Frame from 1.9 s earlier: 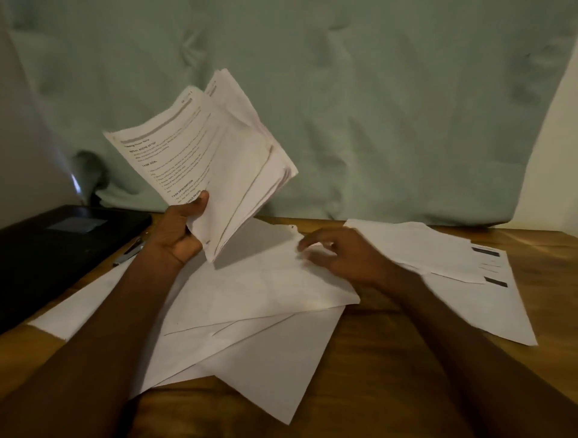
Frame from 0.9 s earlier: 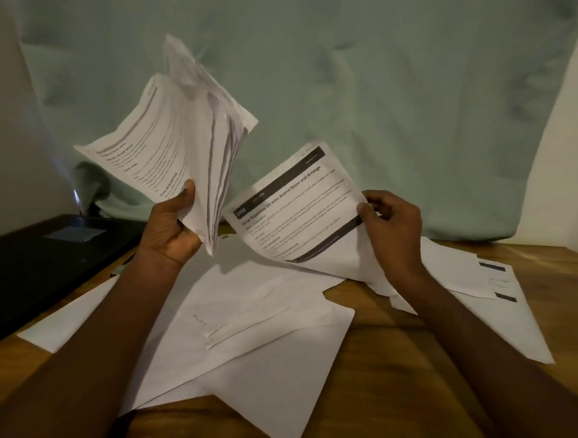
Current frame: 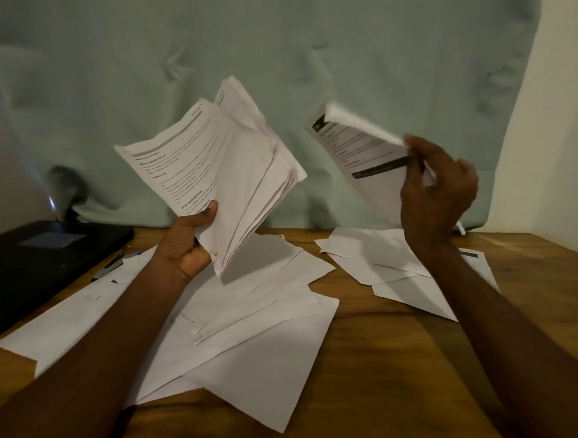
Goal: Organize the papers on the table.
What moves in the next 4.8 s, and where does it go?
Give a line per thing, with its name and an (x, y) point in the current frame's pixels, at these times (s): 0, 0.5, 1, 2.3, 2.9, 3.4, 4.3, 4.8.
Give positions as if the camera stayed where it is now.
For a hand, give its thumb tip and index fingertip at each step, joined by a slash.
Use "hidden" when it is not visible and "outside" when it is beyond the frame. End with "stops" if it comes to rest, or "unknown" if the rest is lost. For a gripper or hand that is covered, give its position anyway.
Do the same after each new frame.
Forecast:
bundle of printed papers: (221, 172) (200, 170) (189, 166) (167, 161) (210, 163) (208, 170) (190, 160) (91, 144)
sheet with two black bands: (375, 167) (351, 243) (349, 249) (349, 249) (349, 249) hidden hidden hidden
printed sheet with gray header: (248, 280) (248, 280) (212, 277) (313, 206) (378, 127) (353, 248) (414, 249) (414, 249)
printed sheet with gray header: hidden hidden hidden (236, 288) (236, 288) (236, 288) (226, 293) (297, 197)
left hand: (219, 208)/(220, 190) (201, 204)/(201, 185) (186, 202)/(185, 185) (198, 185)/(203, 183) (215, 195)/(207, 181) (212, 200)/(204, 184) (193, 199)/(190, 182) (151, 182)/(161, 171)
right hand: (416, 153)/(419, 139) (355, 264)/(351, 255) (220, 303)/(226, 273) (366, 194)/(363, 184) (414, 152)/(417, 138) (349, 274)/(341, 253) (265, 287)/(250, 279) (343, 192)/(342, 182)

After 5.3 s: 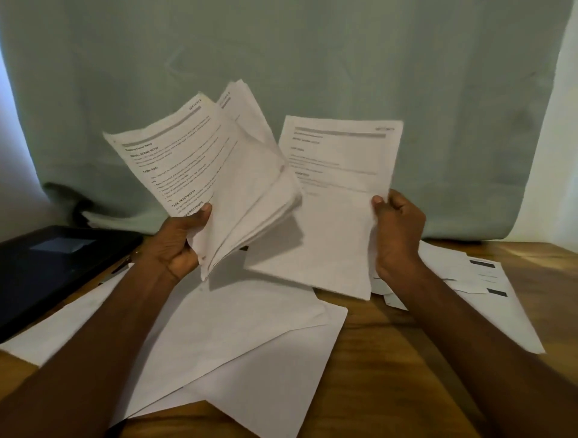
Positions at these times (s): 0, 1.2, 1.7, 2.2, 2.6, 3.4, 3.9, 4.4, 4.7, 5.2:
bundle of printed papers: (215, 176) (178, 170) (180, 142) (125, 136) (145, 145) (174, 153) (176, 154) (167, 156) (166, 157) (185, 160)
printed sheet with gray header: (330, 203) (361, 262) stops
printed sheet headed Section E: (217, 325) (217, 325) (209, 319) (253, 291) (238, 328) (305, 187) (310, 187) (350, 202) (343, 210) (376, 153)
printed sheet with gray header: hidden hidden hidden hidden hidden (257, 240) (267, 235) (290, 248) (289, 268) (288, 286)
left hand: (214, 207)/(212, 188) (183, 204)/(180, 191) (181, 181)/(178, 166) (148, 170)/(167, 153) (175, 187)/(185, 169) (191, 190)/(183, 176) (182, 191)/(183, 175) (181, 187)/(180, 172) (179, 189)/(175, 176) (188, 195)/(189, 178)
right hand: (380, 198)/(373, 191) (222, 348)/(222, 295) (258, 289)/(260, 281) (279, 274)/(275, 251) (259, 332)/(244, 296) (323, 221)/(331, 214) (337, 210)/(338, 214) (358, 228)/(356, 229) (359, 238)/(361, 227) (407, 175)/(408, 167)

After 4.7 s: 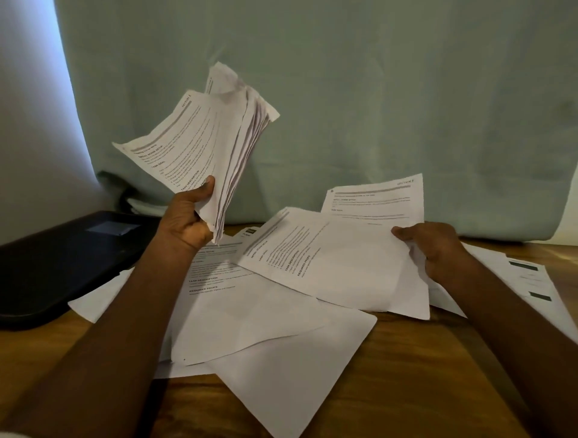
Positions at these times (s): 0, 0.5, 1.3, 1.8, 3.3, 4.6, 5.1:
bundle of printed papers: (208, 149) (225, 152) (276, 176) (248, 174) (243, 171) (232, 168) (232, 165)
printed sheet headed Section E: (379, 203) (417, 146) (412, 187) (480, 277) stops
printed sheet with gray header: (325, 257) (334, 271) (334, 271) (334, 271) (375, 173) (389, 235) (389, 235)
printed sheet with gray header: (239, 312) (239, 312) (239, 312) (239, 312) (239, 312) (289, 271) (346, 196)
left hand: (220, 179)/(214, 167) (226, 186)/(228, 169) (273, 202)/(270, 189) (243, 199)/(242, 185) (247, 198)/(238, 185) (231, 198)/(227, 185) (231, 197)/(229, 183)
right hand: (390, 232)/(393, 222) (446, 170)/(448, 161) (412, 226)/(395, 196) (332, 249)/(334, 224) (407, 208)/(400, 190) (325, 253)/(330, 249) (390, 214)/(390, 207)

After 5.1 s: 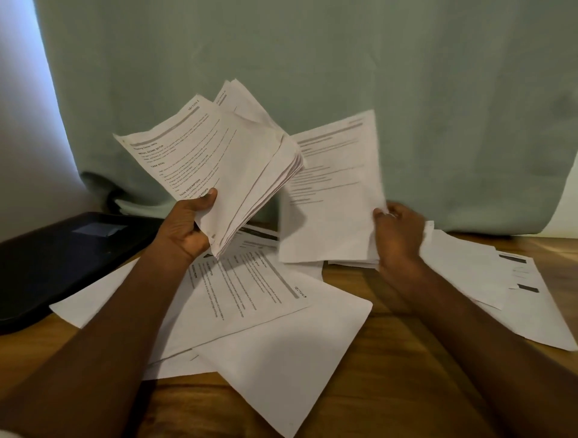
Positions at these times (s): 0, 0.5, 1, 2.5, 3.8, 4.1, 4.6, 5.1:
bundle of printed papers: (219, 163) (219, 164) (229, 165) (250, 175) (288, 199) (311, 218) (328, 186) (435, 153)
printed sheet with gray header: (332, 191) (351, 226) (389, 247) stops
printed sheet with gray header: (235, 294) (235, 294) (235, 294) (287, 281) (380, 223) (381, 241) hidden hidden
left hand: (219, 195)/(217, 181) (219, 196)/(217, 182) (226, 196)/(223, 182) (240, 203)/(240, 188) (266, 217)/(261, 196) (283, 231)/(286, 207) (298, 209)/(289, 179) (370, 140)/(358, 134)
right hand: (379, 209)/(379, 202) (387, 244)/(371, 231) (299, 251)/(311, 265) (325, 257)/(325, 242) (378, 178)/(376, 174) (349, 210)/(351, 197) (354, 185)/(358, 170) (492, 145)/(504, 121)

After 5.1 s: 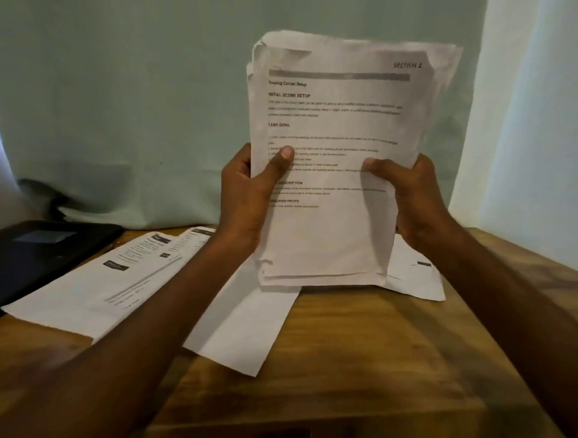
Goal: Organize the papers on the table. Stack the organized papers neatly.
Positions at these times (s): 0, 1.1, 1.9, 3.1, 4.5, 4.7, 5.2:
bundle of printed papers: (334, 163) (362, 205) (486, 248) (522, 261) (488, 248) stops
left hand: (289, 153)/(282, 148) (346, 276)/(327, 248) (470, 287)/(460, 272) (519, 274)/(497, 270) (503, 262)/(498, 245) (462, 253)/(464, 236) (201, 232)/(209, 229)
right hand: (369, 157)/(375, 141) (406, 263)/(409, 248) (565, 283)/(561, 282) outside (550, 263)/(543, 256) (510, 258)/(504, 253) (273, 243)/(276, 250)

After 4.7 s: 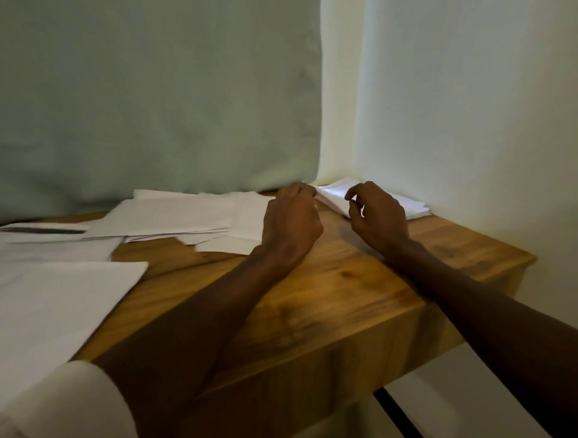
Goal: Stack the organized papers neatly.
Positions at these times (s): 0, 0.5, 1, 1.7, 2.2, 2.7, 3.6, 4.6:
printed sheet with gray header: (54, 307) (54, 307) (49, 326) (70, 216) (153, 235) (143, 224) stops
printed sheet with black header: hidden (65, 240) (65, 240) (65, 240) (65, 240) (43, 305) (9, 256) (71, 258)
left hand: (310, 206)/(312, 189) outside outside outside outside outside outside outside
right hand: (353, 204)/(348, 200) (87, 229)/(101, 236) (50, 269)/(70, 249) (140, 197)/(146, 191) (192, 224)/(201, 208) (107, 236)/(101, 229) (67, 213)/(67, 223) (44, 254)/(35, 233)

